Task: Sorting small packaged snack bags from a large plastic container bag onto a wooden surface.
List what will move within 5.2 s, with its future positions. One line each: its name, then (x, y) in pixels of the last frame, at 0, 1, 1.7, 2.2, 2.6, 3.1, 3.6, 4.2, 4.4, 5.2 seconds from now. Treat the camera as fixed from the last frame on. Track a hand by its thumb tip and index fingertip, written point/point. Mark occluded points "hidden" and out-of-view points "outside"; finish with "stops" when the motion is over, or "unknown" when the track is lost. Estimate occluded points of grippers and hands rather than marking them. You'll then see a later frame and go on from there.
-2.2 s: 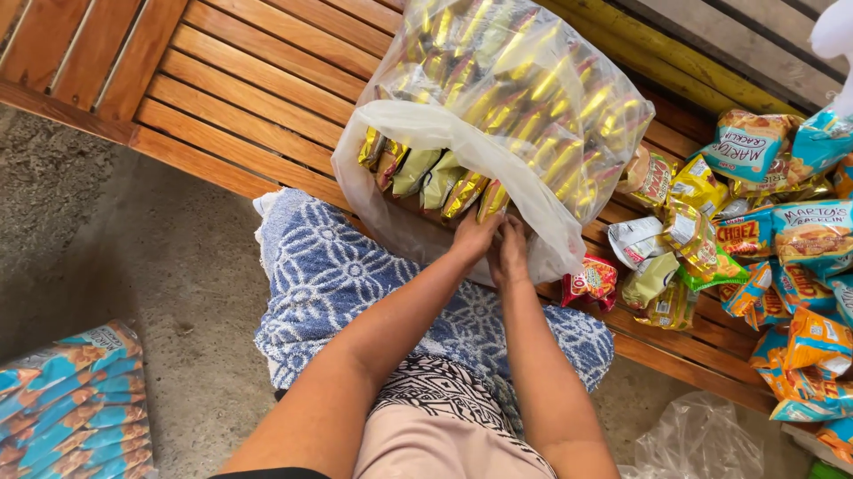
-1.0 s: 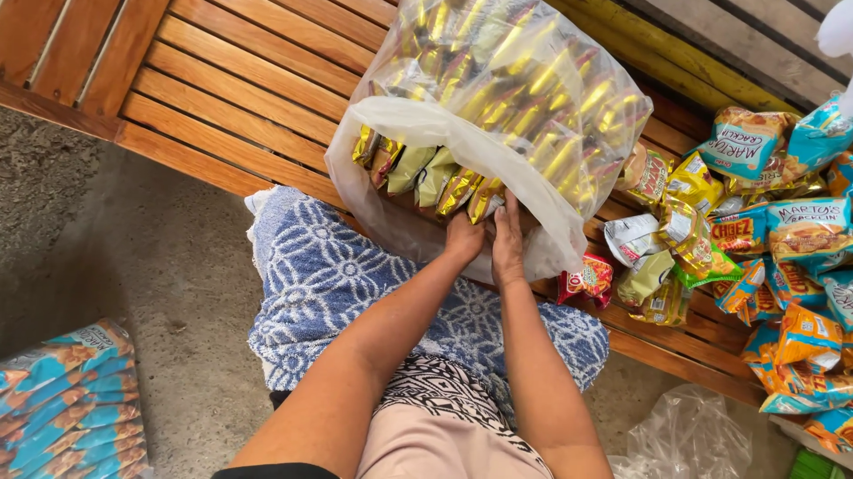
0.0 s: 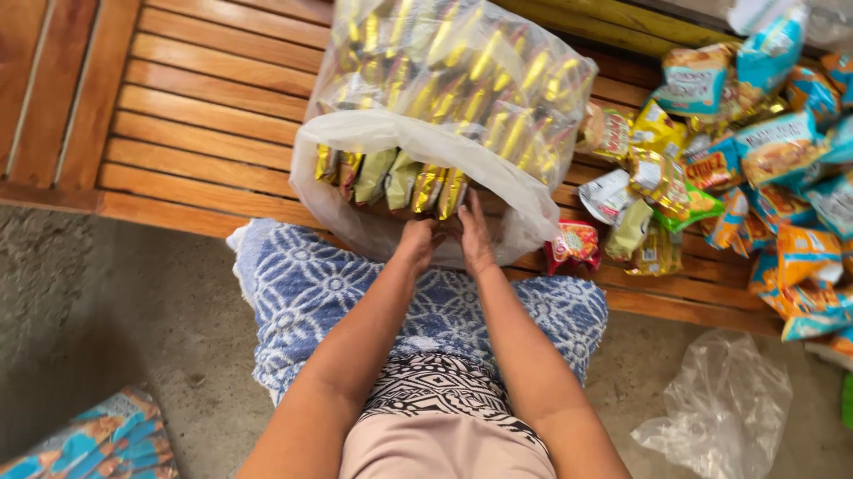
gold Crispy Patata snack packet: (657, 251) (657, 251) (657, 251) (657, 251) (708, 238) (573, 216) (473, 277) (478, 271) (487, 268) (451, 228)
left hand: (438, 222)/(442, 214) (563, 258)/(568, 265) (650, 274)/(653, 273) (652, 275)/(647, 266) (662, 255)/(651, 244) (584, 230)/(580, 220) (481, 299)/(475, 275) (468, 243)/(472, 257) (468, 243)/(483, 238) (403, 224)/(431, 220)
right hand: (461, 207)/(467, 187) (617, 257)/(604, 252) (640, 262)/(661, 255) (661, 256)/(669, 257) (726, 258)/(732, 261) (577, 319)/(591, 314) (519, 260)/(515, 251) (524, 247)/(517, 246) (530, 245)/(526, 246) (491, 279)/(505, 254)

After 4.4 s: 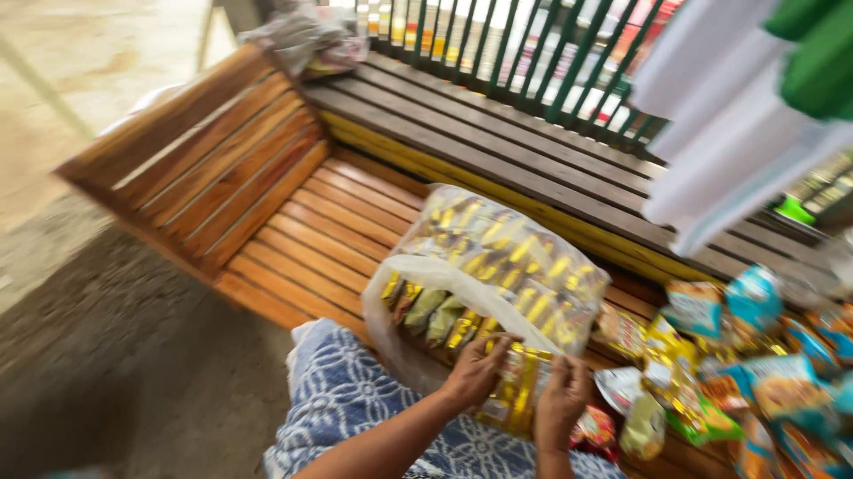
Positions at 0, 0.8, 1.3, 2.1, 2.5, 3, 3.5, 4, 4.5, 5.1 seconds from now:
gold Crispy Patata snack packet: (517, 387) (493, 337) (500, 350) (494, 351) (485, 356) (496, 376) (482, 388) (480, 363) (499, 372) (495, 363)
left hand: (510, 340)/(522, 342) (465, 308)/(484, 314) (468, 303)/(473, 300) (463, 299)/(463, 304) (452, 300)/(453, 312) (467, 317)/(460, 306) (496, 388)/(501, 373) (490, 354)/(491, 342) (516, 340)/(510, 308) (491, 322)/(487, 319)
right hand: (561, 358)/(557, 361) (530, 357)/(543, 338) (554, 334)/(542, 339) (550, 337)/(538, 341) (545, 343)/(534, 347) (548, 346)/(536, 349) (509, 327)/(502, 340) (531, 346)/(522, 354) (529, 333)/(519, 342) (524, 381)/(520, 357)

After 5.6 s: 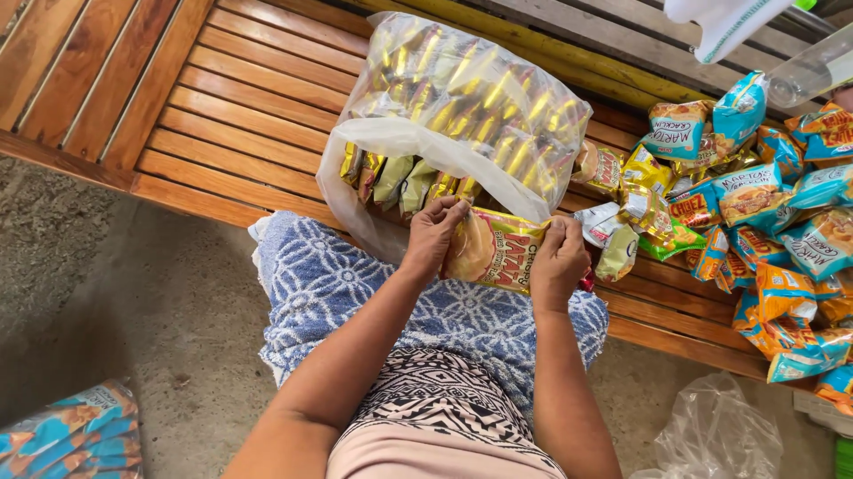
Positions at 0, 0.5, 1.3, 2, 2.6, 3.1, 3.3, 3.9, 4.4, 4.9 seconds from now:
gold Crispy Patata snack packet: (494, 250) (508, 268) (506, 282) (487, 244) (483, 229) (476, 228) (476, 227) (469, 231) (472, 224) (479, 220)
left hand: (462, 203)/(467, 205) (458, 222)/(474, 231) (491, 277)/(492, 276) (469, 251)/(462, 245) (460, 245)/(466, 236) (457, 239)/(464, 240) (459, 239)/(465, 239) (457, 225)/(441, 209) (462, 226)/(454, 215) (465, 228)/(456, 210)
right hand: (559, 219)/(555, 220) (552, 224)/(550, 227) (540, 269)/(530, 267) (480, 248)/(499, 231) (469, 236)/(500, 213) (460, 238)/(498, 210) (463, 247)/(499, 210) (484, 210)/(497, 206) (483, 202)/(483, 199) (487, 215)/(500, 204)

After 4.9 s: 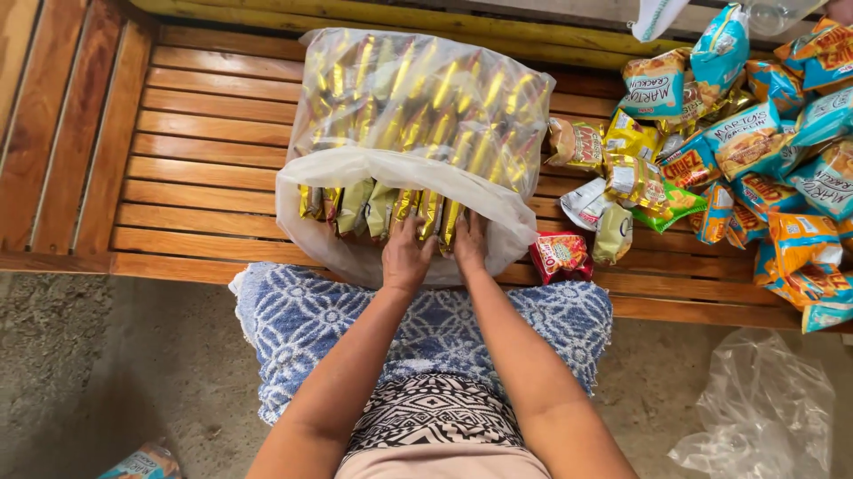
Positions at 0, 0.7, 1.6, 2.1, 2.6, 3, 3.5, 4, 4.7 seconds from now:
gold Crispy Patata snack packet: (636, 184) (636, 184) (640, 178) (657, 195) (495, 255) (461, 281) (465, 298) stops
left hand: (434, 238)/(420, 221) (452, 262)/(453, 233) (617, 197)/(615, 188) (632, 198)/(639, 188) (476, 246)/(476, 240) (444, 276)/(446, 272) (428, 263)/(440, 279) (416, 259)/(430, 273) (416, 250)/(428, 266)
right hand: (459, 214)/(471, 198) (517, 233)/(504, 240) (649, 210)/(652, 177) (661, 214)/(679, 195) (544, 245)/(533, 233) (500, 256)/(497, 256) (503, 273)/(499, 275) (504, 267)/(491, 273) (506, 267)/(490, 270)

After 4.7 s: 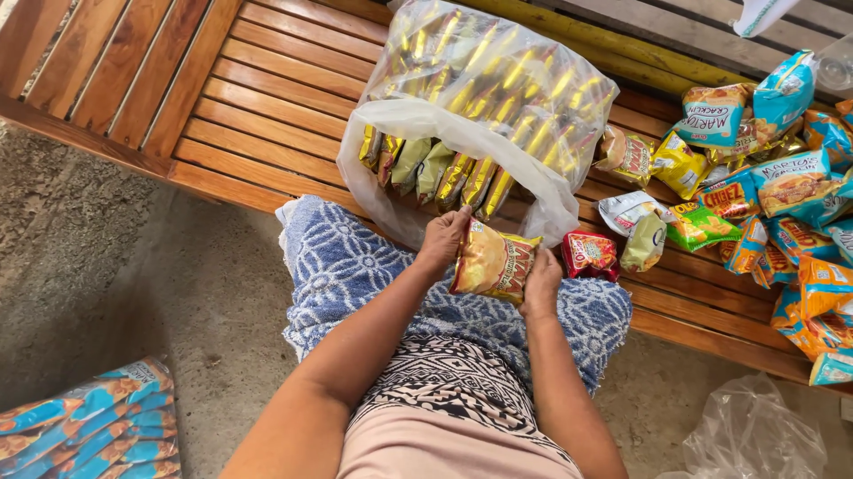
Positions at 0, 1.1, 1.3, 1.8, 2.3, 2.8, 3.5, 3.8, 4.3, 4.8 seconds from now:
gold Crispy Patata snack packet: (494, 262) (500, 251) (500, 261) (535, 255) (530, 227) (523, 215) stops
left hand: (464, 206)/(471, 225) (492, 243)/(482, 238) (491, 251)/(484, 251) (518, 218)/(516, 204) (530, 216)/(510, 204) (536, 225)/(507, 199) (530, 224)/(530, 197) (527, 229)/(540, 216) (511, 225)/(528, 206) (522, 210)/(536, 189)
right hand: (543, 247)/(526, 248) (548, 242)/(534, 242) (510, 265)/(502, 255) (533, 261)/(544, 258) (512, 237)/(540, 231) (496, 228)/(531, 219) (492, 235)/(502, 226) (502, 232)/(510, 216) (541, 221)/(541, 213) (576, 204)/(569, 196)

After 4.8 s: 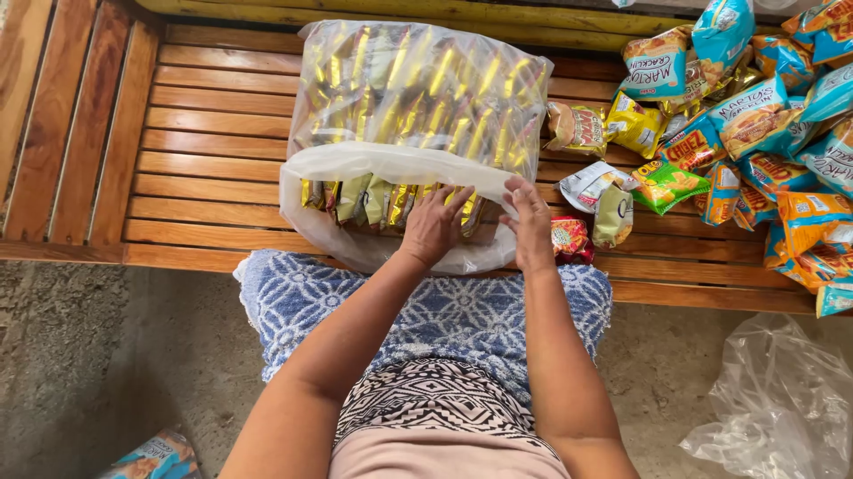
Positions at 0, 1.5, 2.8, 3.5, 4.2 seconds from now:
gold Crispy Patata snack packet: (576, 129) (576, 129) (483, 213) (480, 230) (496, 193)
left hand: (461, 212)/(469, 188) (464, 244)/(477, 217) (474, 224)/(474, 209) (456, 197)/(461, 191) (446, 191)/(437, 176)
right hand: (515, 192)/(506, 185) (549, 151)/(539, 134) (498, 194)/(496, 179) (504, 196)/(499, 192) (505, 192)/(504, 189)

